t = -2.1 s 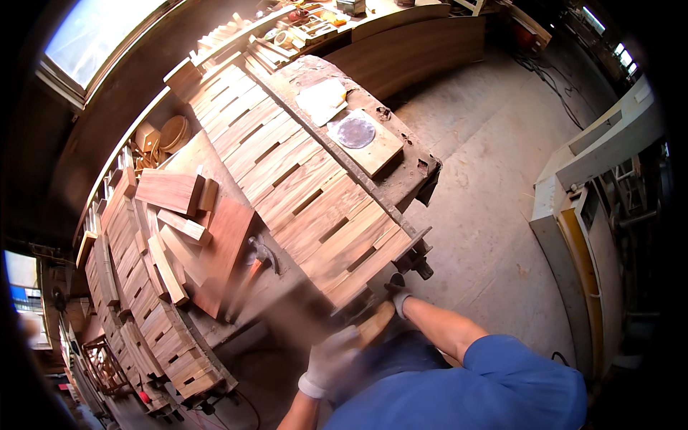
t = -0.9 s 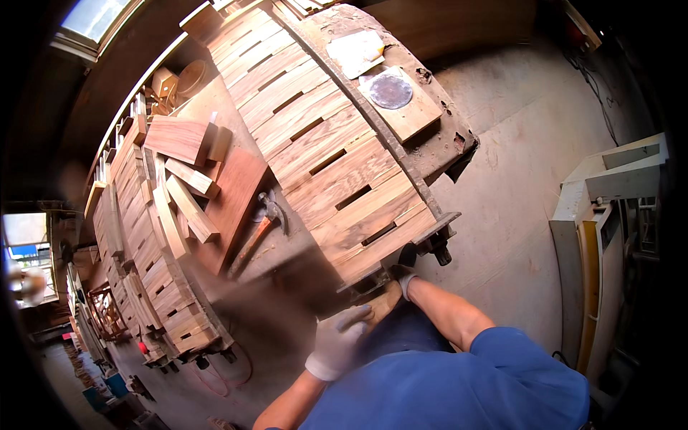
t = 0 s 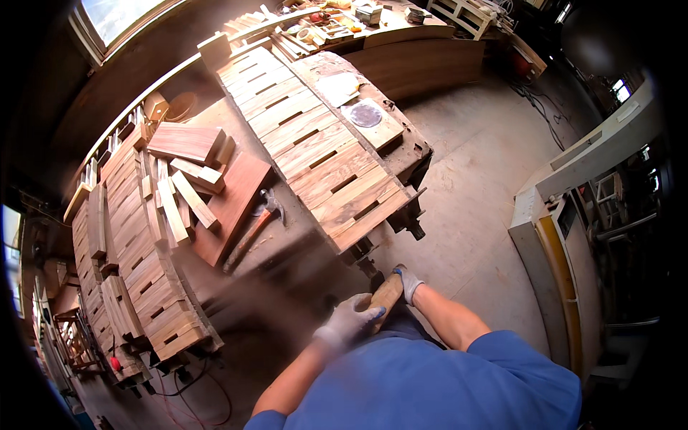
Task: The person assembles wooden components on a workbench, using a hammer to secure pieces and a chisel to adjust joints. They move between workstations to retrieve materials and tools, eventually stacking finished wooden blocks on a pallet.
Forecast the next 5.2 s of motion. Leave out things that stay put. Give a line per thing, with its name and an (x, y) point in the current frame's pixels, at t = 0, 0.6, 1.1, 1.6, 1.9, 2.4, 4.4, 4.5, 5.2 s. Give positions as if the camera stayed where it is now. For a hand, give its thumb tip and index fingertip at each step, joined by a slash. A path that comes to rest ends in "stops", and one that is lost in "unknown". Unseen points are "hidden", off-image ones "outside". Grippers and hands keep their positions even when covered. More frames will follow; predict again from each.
wooden handle bar: (385, 298) (359, 317) (273, 349) (232, 378) (223, 369) (214, 375) (212, 367) stops
claw hammer: (254, 230) (254, 230) (254, 230) (254, 230) (254, 230) (254, 230) (284, 210) (244, 214) (208, 371)
left hand: (383, 309)/(370, 297) (320, 342)/(316, 330) (265, 378)/(259, 371) (220, 375)/(217, 371) (228, 368)/(237, 357) (227, 367)/(239, 356) (298, 387)/(305, 391) (284, 381)/(292, 386) (301, 394)/(306, 391)
right hand: (394, 268)/(387, 274) (403, 264)/(392, 271) (307, 279)/(307, 271) (266, 367)/(267, 351) (229, 366)/(231, 349) (208, 387)/(221, 371) (280, 216)/(284, 217) (244, 212)/(251, 211) (220, 380)/(224, 372)

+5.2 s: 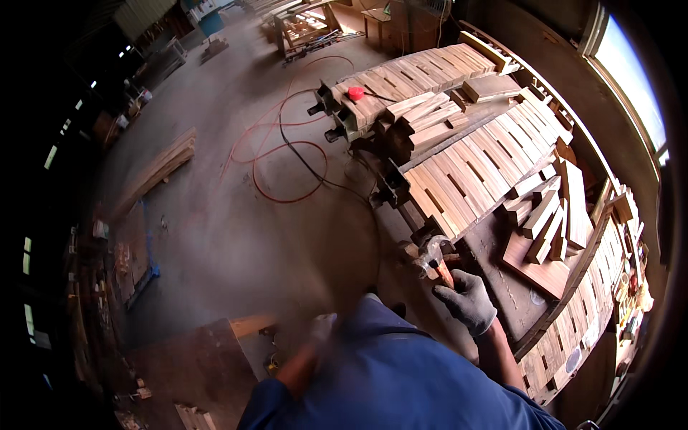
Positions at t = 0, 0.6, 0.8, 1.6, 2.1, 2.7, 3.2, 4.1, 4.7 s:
claw hammer: (446, 277) (349, 248) (311, 229) (199, 203) (174, 205) (140, 255) (134, 292) (109, 301) (117, 339)
left hand: (333, 313)/(335, 316) (305, 271)/(307, 271) (289, 250)/(288, 242) (207, 214)/(201, 211) (172, 228)/(171, 231) (141, 279)/(145, 276) (145, 311)/(149, 315) (118, 322)/(126, 320) (136, 354)/(139, 352)
right hand: (436, 290)/(442, 293) (355, 265)/(368, 267) (319, 246)/(331, 247) (223, 213)/(234, 211) (211, 200)/(219, 197) (170, 237)/(177, 228) (155, 271)/(159, 262) (129, 291)/(133, 286) (136, 322)/(136, 315)

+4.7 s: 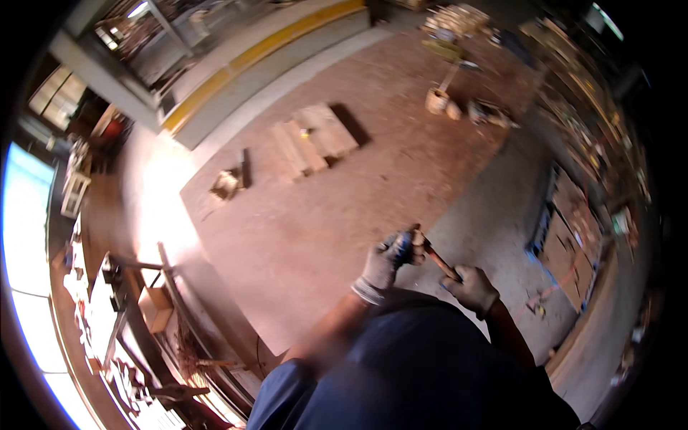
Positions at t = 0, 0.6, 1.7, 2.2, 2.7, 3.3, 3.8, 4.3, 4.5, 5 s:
claw hammer: (437, 260) (417, 244) (417, 177) (473, 187) (483, 144) (455, 137) (460, 132) (468, 113) (477, 106) (495, 113)
pneumatic nail gun: (489, 113) (489, 113) (489, 113) (489, 113) (489, 113) (489, 113) (478, 107) (479, 92) stops
left hand: (404, 235)/(416, 228) (340, 246)/(344, 244) (430, 183)/(427, 166) (482, 192)/(475, 202) (493, 147)/(486, 148) (476, 135)/(472, 134) (473, 130)/(466, 127) (480, 111)/(476, 111) (484, 102)/(480, 99) (495, 108)/(489, 105)
right hand: (442, 281)/(454, 285) (425, 260)/(436, 260) (475, 264)/(478, 259) (515, 242)/(515, 244) (531, 225)/(531, 231) (533, 216)/(531, 225) (551, 177)/(551, 182) (546, 162)/(546, 167) (548, 135)/(546, 138) (522, 66)/(522, 67)

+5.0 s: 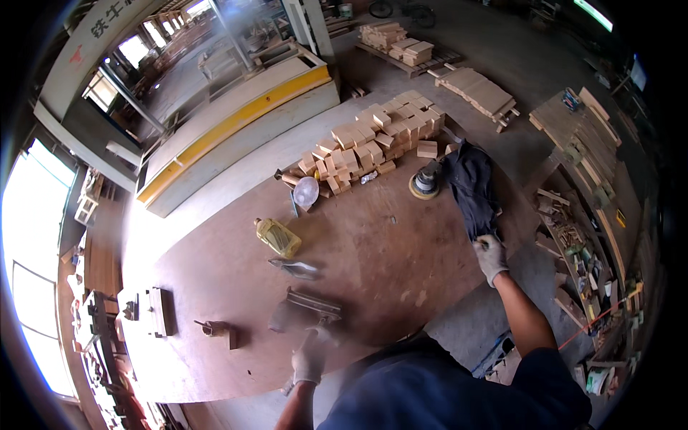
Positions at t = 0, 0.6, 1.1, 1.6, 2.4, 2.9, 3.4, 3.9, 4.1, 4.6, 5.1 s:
claw hammer: (308, 355) (333, 357) (333, 354) (340, 355) (333, 351) (335, 349) (335, 346) (344, 322) (345, 330) (424, 313) (426, 319)
translucent plastic bowl: (306, 191) (306, 191) (305, 195) (315, 230) (331, 239) stops
cylindrical tool with metal T-end: (288, 177) (288, 177) (288, 177) (292, 206) stops
wooden-handled chisel: hidden hidden (297, 173) (297, 173) (308, 177) (306, 176) (313, 188) (390, 249) (441, 291) (462, 354) (472, 326)
left hand: (321, 346)/(320, 336) (338, 352)/(339, 359) (344, 344)/(342, 349) (347, 348)/(345, 352) (342, 342)/(338, 342) (346, 341)/(341, 345) (344, 339)/(335, 336) (353, 320)/(347, 326) (374, 316)/(366, 317) (426, 329)/(423, 327) (434, 328)/(427, 334)
right hand: (477, 243)/(479, 241) (340, 218)/(344, 201) (310, 207)/(310, 184) (318, 244)/(311, 229) (322, 189)/(322, 187) (318, 197)/(314, 191) (328, 202)/(329, 203) (398, 274)/(395, 265) (433, 302)/(433, 299) (452, 345)/(448, 348) (462, 337)/(461, 337)

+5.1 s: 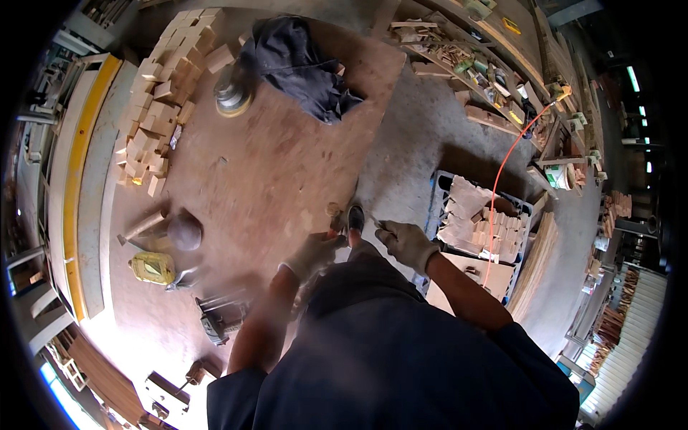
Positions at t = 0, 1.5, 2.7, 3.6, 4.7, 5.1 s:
claw hammer: (329, 235) (261, 175) stops
wooden-handled chisel: (380, 225) (332, 202) (322, 199) (319, 200) (313, 200) (318, 196)
left hand: (344, 239)/(341, 249) (290, 190)/(262, 168) stops
right hand: (379, 234)/(380, 230) (337, 216)/(334, 208) (336, 211)/(331, 207) (334, 211)/(334, 208) (323, 207)/(324, 203) (333, 207)/(332, 206)

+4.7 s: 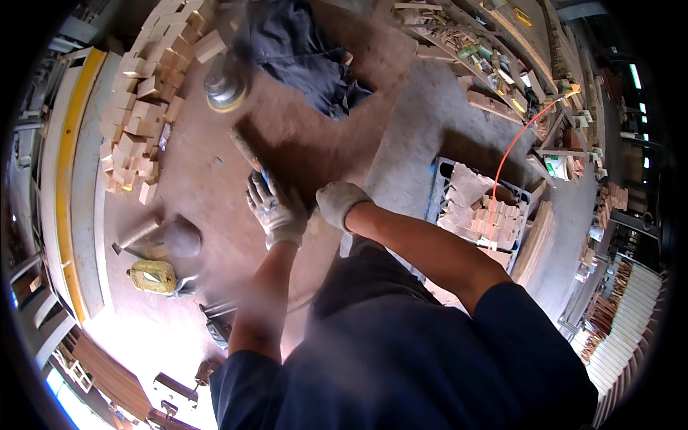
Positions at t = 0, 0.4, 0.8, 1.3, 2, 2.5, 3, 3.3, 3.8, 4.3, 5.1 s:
claw hammer: (261, 171) (259, 170) (259, 169) (259, 169) (258, 170) (262, 183) (287, 239) (295, 245) (310, 253) (307, 252) (319, 272)
wooden-handled chisel: (319, 203) (323, 199) (318, 203) (320, 204) (325, 203) (355, 227) (358, 215) (359, 219) (347, 218) (325, 210) (325, 206)
left hand: (289, 187)/(263, 166) (289, 188)/(262, 167) (289, 189)/(263, 166) (291, 188)/(263, 166) (290, 187)/(263, 167) (264, 166)/(256, 158) (300, 233)/(299, 226) (309, 251)/(305, 242) (338, 286)/(329, 257) (329, 270)/(334, 259) (316, 239)/(320, 235)
right hand: (328, 207)/(328, 202) (338, 207)/(336, 205) (330, 208)/(332, 206) (334, 210)/(333, 204) (341, 211)/(341, 207) (354, 238)/(350, 228) (357, 230)/(356, 226) (357, 227)/(348, 217) (352, 226)/(354, 227) (338, 225)/(341, 224) (334, 216)/(337, 213)

